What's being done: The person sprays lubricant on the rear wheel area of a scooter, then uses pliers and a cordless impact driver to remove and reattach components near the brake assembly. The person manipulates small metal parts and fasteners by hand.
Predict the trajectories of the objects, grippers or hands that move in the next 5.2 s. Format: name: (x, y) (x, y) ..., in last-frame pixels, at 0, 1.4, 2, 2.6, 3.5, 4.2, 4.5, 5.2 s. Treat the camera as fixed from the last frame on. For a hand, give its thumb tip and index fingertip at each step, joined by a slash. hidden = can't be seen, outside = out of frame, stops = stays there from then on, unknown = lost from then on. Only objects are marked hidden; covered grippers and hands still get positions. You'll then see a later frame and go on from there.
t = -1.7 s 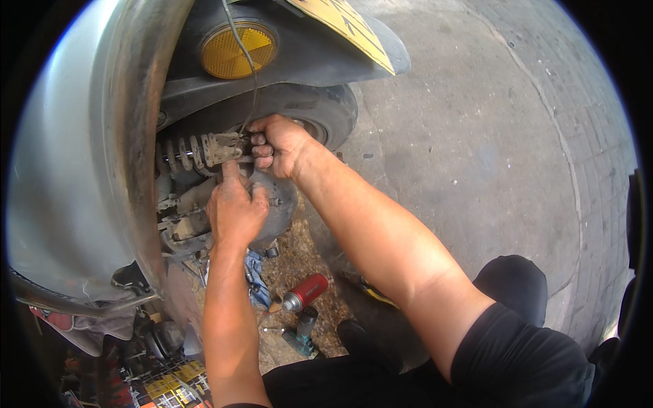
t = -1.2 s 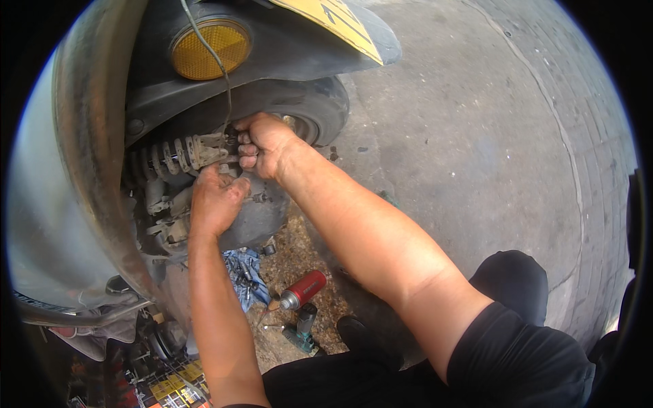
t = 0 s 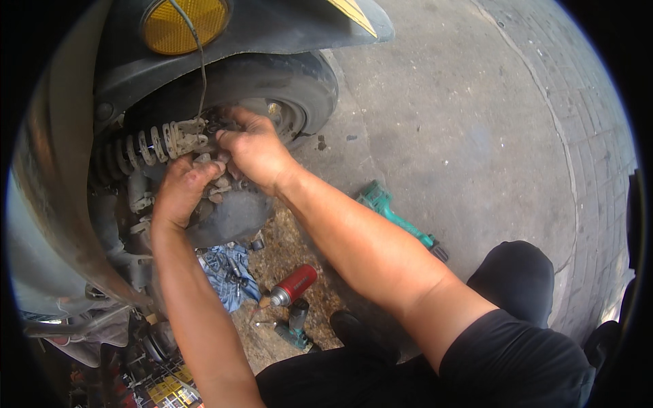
left hand: (218, 163)/(220, 154) (219, 170)/(212, 144) (222, 170)/(215, 142) (220, 169)/(213, 142) (219, 170)/(213, 143) (218, 167)/(215, 143) (220, 167)/(212, 145) (251, 200)/(241, 176)
right hand: (220, 136)/(217, 117) (217, 139)/(218, 116) (222, 144)/(221, 123) (220, 145)/(218, 122) (220, 144)/(218, 123) (217, 140)/(219, 120) (215, 132)/(220, 143) (300, 217)/(304, 221)

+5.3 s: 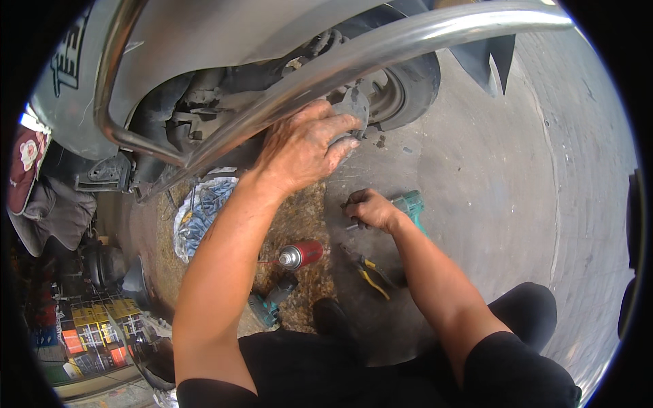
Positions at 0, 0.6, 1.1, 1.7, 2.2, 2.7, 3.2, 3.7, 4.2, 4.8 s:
left hand: (349, 147)/(353, 124) (390, 129)/(391, 114) (383, 141)/(386, 118) (333, 141)/(343, 132) (322, 145)/(327, 140) (314, 153)/(315, 151) (317, 156)/(317, 149) (321, 153)/(325, 147) stops
right hand: (345, 210)/(346, 214) (320, 294)/(321, 283) (274, 299)/(274, 289) (344, 131)/(357, 165) (331, 137)/(339, 166) (327, 161)/(346, 160) (337, 167)/(344, 152) (339, 164)/(354, 161) (345, 141)/(349, 174) (338, 162)/(354, 160)

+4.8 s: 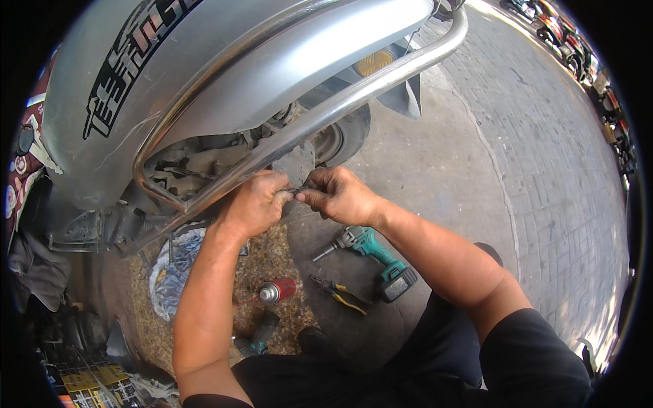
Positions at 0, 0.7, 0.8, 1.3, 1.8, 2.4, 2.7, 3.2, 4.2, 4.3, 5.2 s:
small metal sleeve nut: (301, 190) (304, 192) (305, 192) (306, 193) (301, 194) (303, 191) (303, 192) (303, 192) (314, 193) (315, 193) (324, 189)
right hand: (297, 200)/(309, 196) (298, 194)/(307, 205) (294, 191)/(306, 195) (294, 194)/(310, 188) (303, 199)/(313, 191) (299, 189)/(311, 201) (300, 190)/(313, 198) (299, 194)/(310, 197) (316, 207)/(320, 194) (314, 206)/(319, 192) (324, 194)/(313, 184)

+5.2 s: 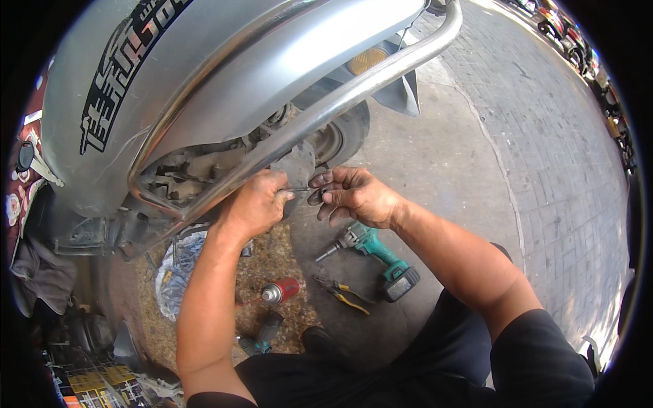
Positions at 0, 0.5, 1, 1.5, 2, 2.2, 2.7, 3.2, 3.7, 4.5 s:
small metal sleeve nut: (323, 191) (309, 190) (308, 190) (309, 192) (310, 192) (328, 190) (326, 189) (319, 180) (321, 180) (374, 128)
right hand: (323, 195)/(312, 186) (310, 194)/(310, 196) (306, 195)/(309, 200) (309, 192)/(309, 200) (309, 185)/(309, 196) (322, 173)/(311, 188) (325, 197)/(306, 184) (320, 180)/(312, 174) (320, 187)/(317, 175) (388, 125)/(371, 123)

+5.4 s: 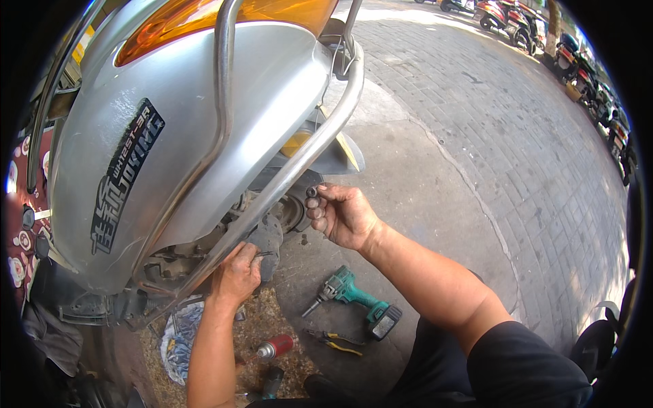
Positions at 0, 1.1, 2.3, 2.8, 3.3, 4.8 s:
small metal sleeve nut: (311, 192) (312, 199) hidden (268, 251) (277, 244) (272, 243)
thin threaded metal rod: (263, 254) (264, 255) (275, 247) (265, 252) (267, 247) (262, 248)
left hand: (257, 258)/(256, 254) (256, 259)/(255, 254) (271, 251)/(264, 244) (260, 252)/(261, 239) (253, 254)/(255, 247) (254, 257)/(253, 252)
right hand: (319, 186)/(317, 190) (316, 185)/(314, 198) (304, 297)/(310, 291) (271, 256)/(277, 249) (275, 239)/(278, 250) (271, 249)/(275, 254)

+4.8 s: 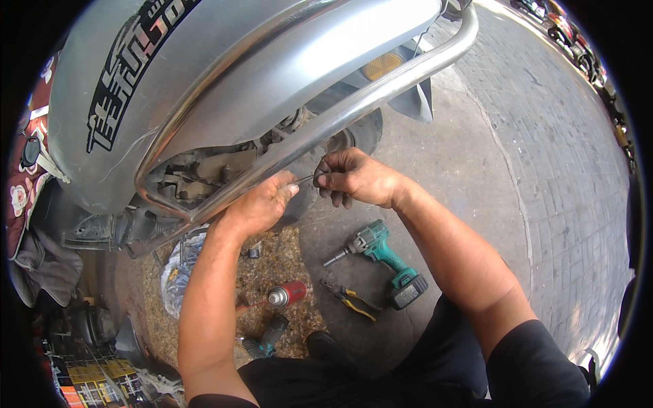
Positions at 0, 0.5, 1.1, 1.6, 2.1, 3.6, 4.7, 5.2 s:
small metal sleeve nut: (318, 175) (319, 178) (321, 181) (318, 183) (313, 182) (332, 186) hidden hidden
thin threaded metal rod: (303, 180) (303, 182) (306, 182) (305, 182) (302, 182) (322, 188) (332, 154) (313, 154)
left hand: (293, 189)/(291, 183) (295, 191)/(290, 187) (296, 187)/(297, 180) (295, 190)/(296, 181) (290, 185)/(292, 174) (317, 195)/(313, 179) (326, 177)/(331, 165) (292, 160)/(290, 142)
right hand: (316, 182)/(319, 189) (316, 184)/(317, 188) (320, 185)/(320, 188) (319, 188)/(320, 191) (314, 186)/(318, 188) (330, 184)/(333, 191) (350, 204)/(356, 206) (352, 210)/(358, 208)

